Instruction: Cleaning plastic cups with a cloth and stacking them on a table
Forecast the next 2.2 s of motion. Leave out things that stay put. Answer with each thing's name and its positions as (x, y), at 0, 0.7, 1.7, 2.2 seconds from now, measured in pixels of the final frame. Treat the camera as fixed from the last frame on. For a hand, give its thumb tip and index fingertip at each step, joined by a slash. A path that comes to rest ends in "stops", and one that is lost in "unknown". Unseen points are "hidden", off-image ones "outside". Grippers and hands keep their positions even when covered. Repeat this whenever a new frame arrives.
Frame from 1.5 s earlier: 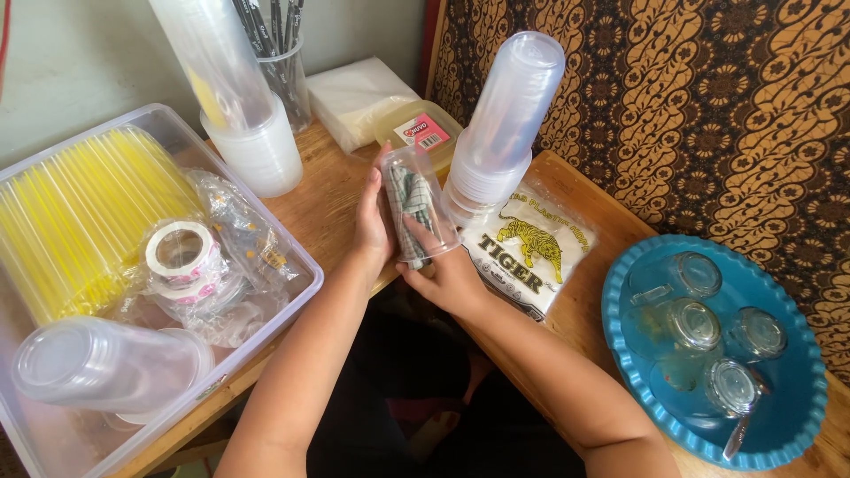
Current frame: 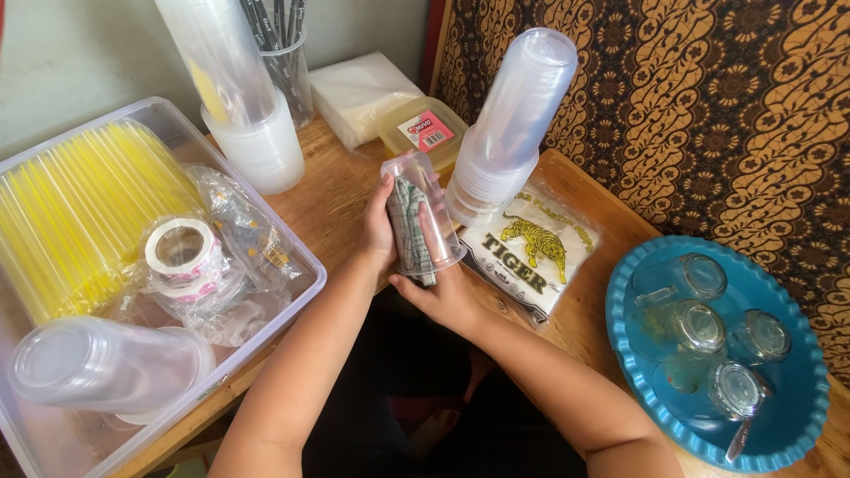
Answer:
clear plastic cup: (421, 214) (427, 216) (419, 210) (392, 194)
grey checked cloth: (412, 231) (417, 212) (415, 208) (447, 260)
left hand: (393, 179)/(418, 164) (401, 178)/(416, 155) (399, 177)/(392, 150) (352, 163)/(376, 146)
right hand: (393, 281)/(420, 210) (410, 246)/(397, 218) (421, 252)/(396, 218) (470, 277)/(427, 244)

